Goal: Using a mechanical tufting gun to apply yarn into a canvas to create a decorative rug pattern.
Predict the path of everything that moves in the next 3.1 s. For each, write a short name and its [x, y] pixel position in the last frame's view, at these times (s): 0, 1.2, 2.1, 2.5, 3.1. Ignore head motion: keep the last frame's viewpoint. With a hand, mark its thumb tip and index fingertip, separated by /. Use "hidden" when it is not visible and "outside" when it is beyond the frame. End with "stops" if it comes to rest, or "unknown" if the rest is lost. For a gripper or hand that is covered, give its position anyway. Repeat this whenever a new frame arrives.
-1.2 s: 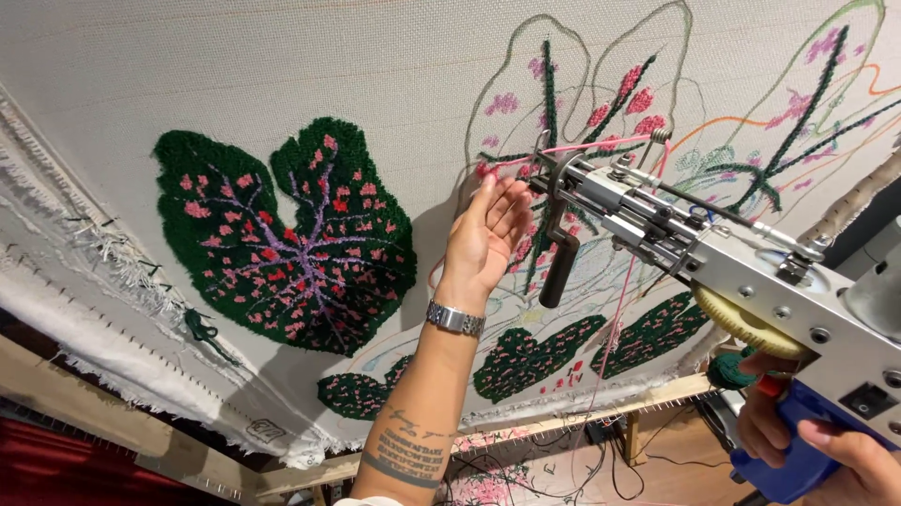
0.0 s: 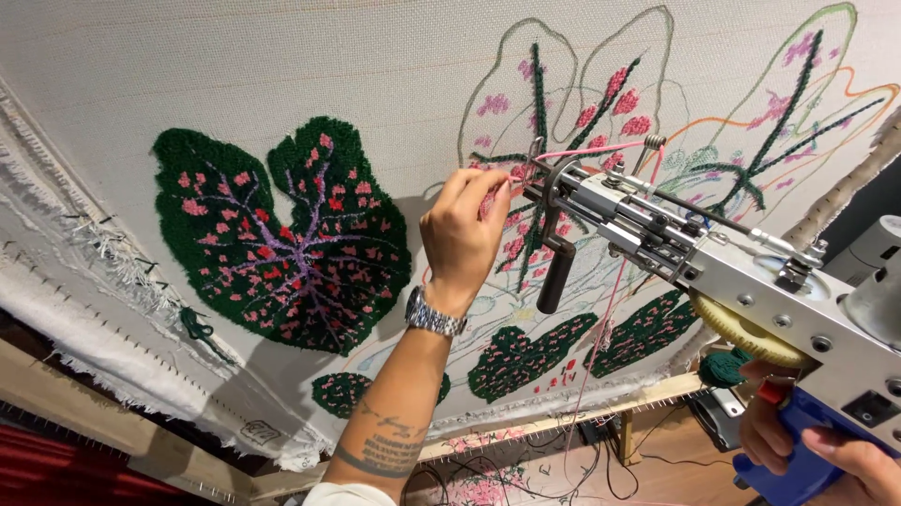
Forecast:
silver and blue tufting gun: [753, 295] [591, 368] [580, 376] [641, 367] [686, 354]
pink yarn strand: [552, 155] [440, 294] [443, 315] [493, 289] [529, 265]
left hand: [508, 188]/[500, 171] [509, 354]/[512, 350] [492, 378]/[498, 372] [548, 368]/[539, 347] [575, 348]/[572, 348]
right hand: [816, 438]/[762, 384] [665, 454]/[637, 418] [613, 426]/[614, 423] [682, 421]/[682, 414] [737, 428]/[732, 422]

